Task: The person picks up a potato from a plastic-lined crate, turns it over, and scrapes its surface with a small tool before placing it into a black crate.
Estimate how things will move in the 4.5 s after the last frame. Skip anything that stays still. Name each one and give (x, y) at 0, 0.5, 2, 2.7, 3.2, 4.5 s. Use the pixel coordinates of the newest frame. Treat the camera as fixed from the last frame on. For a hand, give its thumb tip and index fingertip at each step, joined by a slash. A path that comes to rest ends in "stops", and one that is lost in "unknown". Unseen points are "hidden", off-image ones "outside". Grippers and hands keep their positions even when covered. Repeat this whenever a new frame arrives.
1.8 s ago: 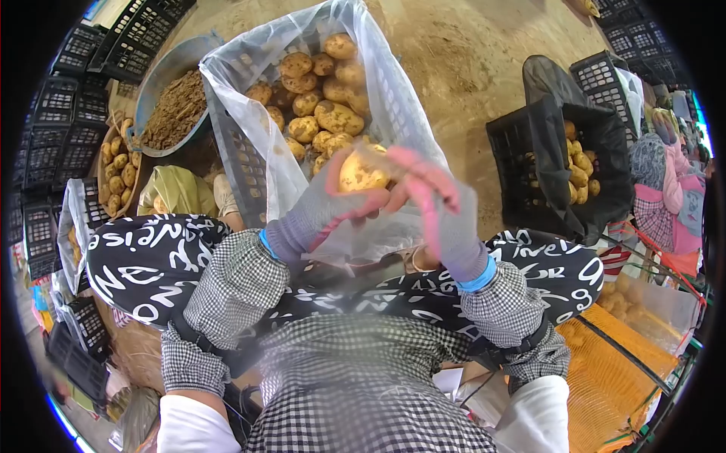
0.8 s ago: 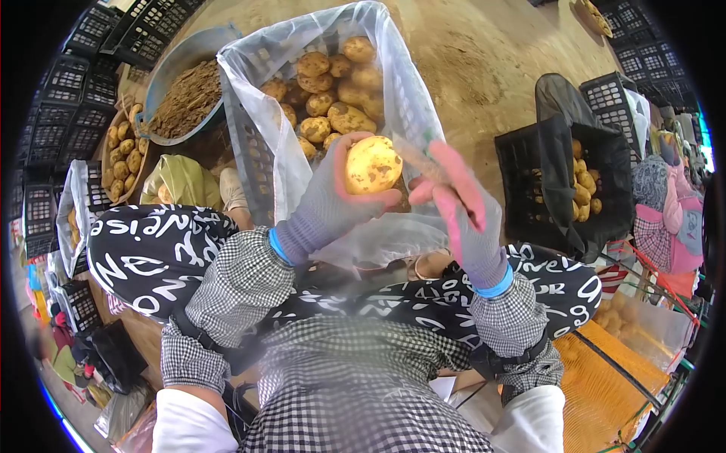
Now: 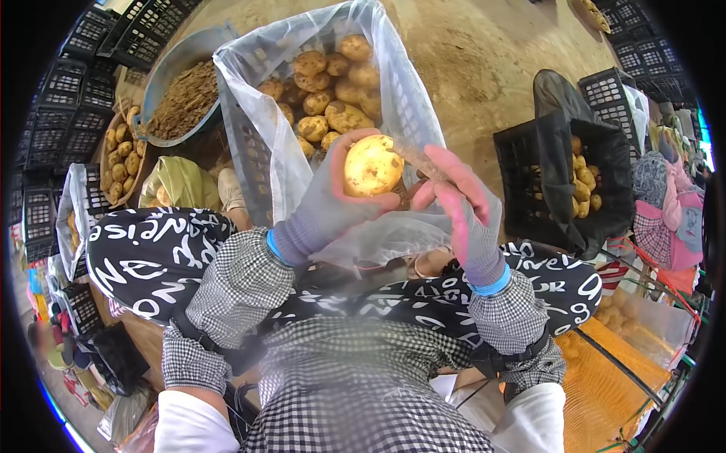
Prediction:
small knife with green cord: (420, 162) (423, 163) (405, 137) (431, 132) hidden (439, 132)
yellow speckled potato: (372, 165) (373, 168) (402, 190) (412, 180) (607, 167) hidden
left hand: (398, 204)/(378, 139) (395, 206)/(378, 134) (386, 203)/(400, 164) (377, 172)/(393, 152) (360, 137)/(346, 118) (431, 211)/(421, 171)
right hand: (439, 193)/(424, 157) (448, 187)/(430, 154) (390, 233)/(404, 154) (406, 212)/(431, 147) (617, 174)/(613, 167) (433, 210)/(432, 149)

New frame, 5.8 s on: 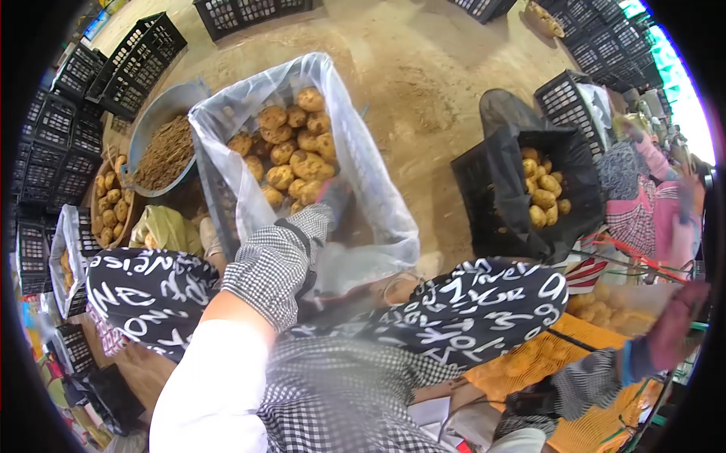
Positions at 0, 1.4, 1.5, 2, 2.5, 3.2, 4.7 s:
small knife with green cord: hidden hidden (345, 183) (338, 175) (322, 182) hidden (338, 178)
left hand: (350, 193)/(349, 190) (315, 203)/(318, 198) (325, 211)/(327, 195) (320, 215)/(322, 193) (304, 197)/(316, 195) (313, 200)/(316, 192) (322, 212)/(317, 198)

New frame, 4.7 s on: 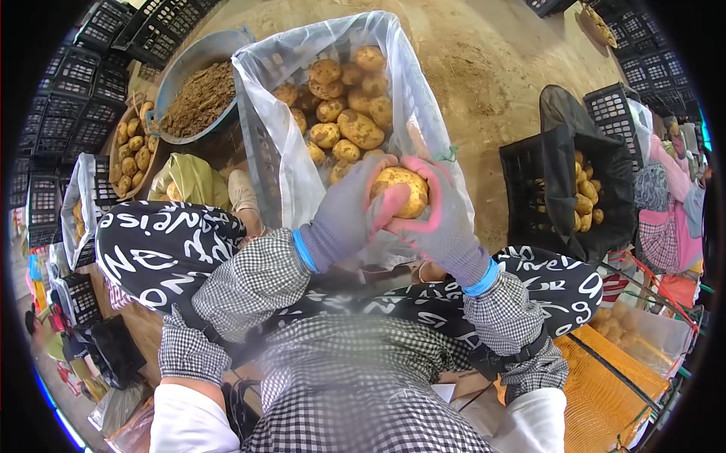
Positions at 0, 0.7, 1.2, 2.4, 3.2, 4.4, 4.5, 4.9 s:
small knife with green cord: (420, 147) (437, 132) hidden (423, 135) (445, 131) hidden hidden hidden
oval dirt-patched potato: (399, 193) (406, 181) (608, 160) hidden hidden hidden hidden hidden
large oblong potato: hidden hidden hidden (392, 184) (400, 181) (408, 183) stops
left hand: (401, 183)/(387, 165) (387, 158)/(401, 150) (357, 159)/(352, 145) (395, 185)/(411, 153) (391, 185)/(400, 154) (412, 225)/(393, 155) (410, 229)/(394, 156) (404, 225)/(401, 152)
right hand: (384, 229)/(407, 157) (397, 214)/(423, 150) (626, 183)/(612, 149) (401, 212)/(409, 149) (413, 214)/(427, 153) (420, 189)/(433, 155) (429, 182)/(434, 159) (434, 179)/(430, 164)

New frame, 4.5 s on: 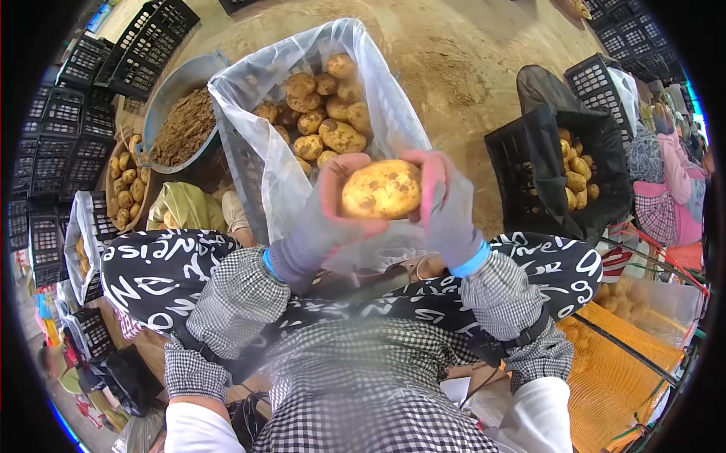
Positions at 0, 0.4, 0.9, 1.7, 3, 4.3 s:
small knife with green cord: hidden hidden (383, 148) hidden (416, 127) (388, 147)
left hand: (386, 229)/(365, 160) (383, 225)/(369, 155) (388, 236)/(365, 158) (361, 207)/(355, 145) (377, 227)/(364, 145) (388, 229)/(379, 159)
right hand: (399, 181)/(405, 157) (403, 177)/(401, 163) (415, 171)/(397, 153) (396, 195)/(385, 170) (389, 218)/(402, 147) (396, 220)/(396, 165)

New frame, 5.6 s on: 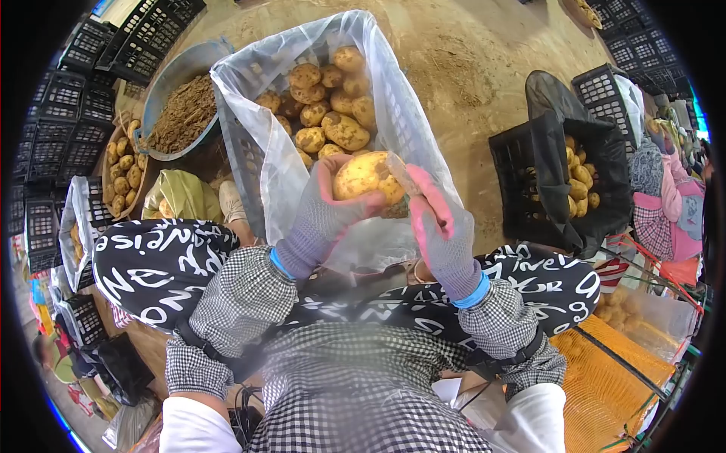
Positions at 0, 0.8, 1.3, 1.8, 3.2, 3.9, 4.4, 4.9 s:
small knife with green cord: (403, 176) (397, 193) (393, 196) hidden (448, 130) (419, 139) (409, 150) (416, 150)
medium yellow potato: (330, 152) (330, 152) (330, 152) (330, 152) (380, 152) (387, 186) (383, 194) (389, 191)
left hand: (382, 196)/(356, 166) (383, 192)/(356, 154) (385, 198)/(360, 161) (390, 205)/(380, 160) (368, 134)/(386, 144) (368, 174)/(376, 160) (374, 192)/(388, 162) (380, 198)/(386, 159)
right hand: (421, 200)/(417, 166) (415, 210)/(401, 185) (406, 212)/(395, 185) (409, 185)/(405, 165) (427, 184)/(436, 139) (383, 229)/(396, 157) (388, 217)/(391, 171) (396, 216)/(395, 173)

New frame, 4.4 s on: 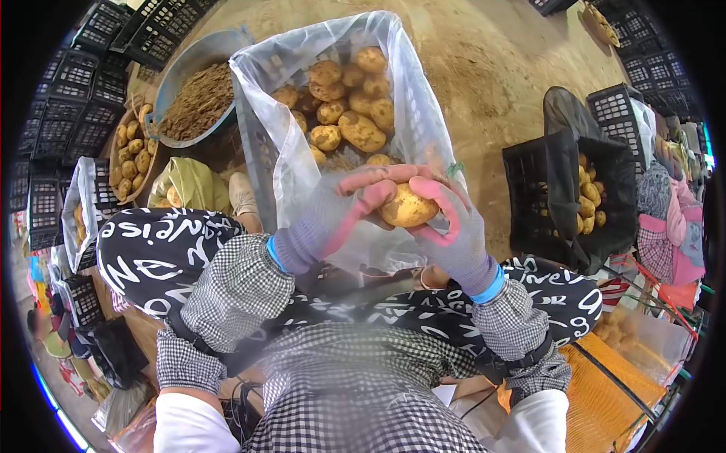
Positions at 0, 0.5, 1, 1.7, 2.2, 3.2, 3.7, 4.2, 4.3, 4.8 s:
small knife with green cord: (434, 161) (441, 162) (451, 157) (458, 156) (444, 163) (456, 162) (460, 148) (463, 135) (440, 144) hidden
medium yellow potato: (408, 204) (414, 201) (407, 200) (416, 201) (405, 204) (441, 198) hidden hidden hidden hidden
round muddy potato: hidden hidden hidden hidden hidden hidden (387, 161) (415, 180) (417, 192) (397, 216)
left hand: (402, 202)/(414, 171) (407, 208)/(411, 168) (403, 209)/(397, 167) (407, 199)/(408, 161) (396, 187)/(408, 167) (433, 179)/(433, 166) (395, 170)/(381, 167) (407, 169)/(417, 167) (417, 169)/(424, 183) (381, 163)/(380, 189)
right hand: (407, 225)/(416, 181) (415, 225)/(420, 183) (399, 237)/(430, 178) (411, 235)/(437, 173) (409, 237)/(428, 179) (447, 206)/(444, 171) (628, 176)/(620, 162) (434, 215)/(448, 152) (411, 227)/(432, 159) (395, 243)/(402, 186)

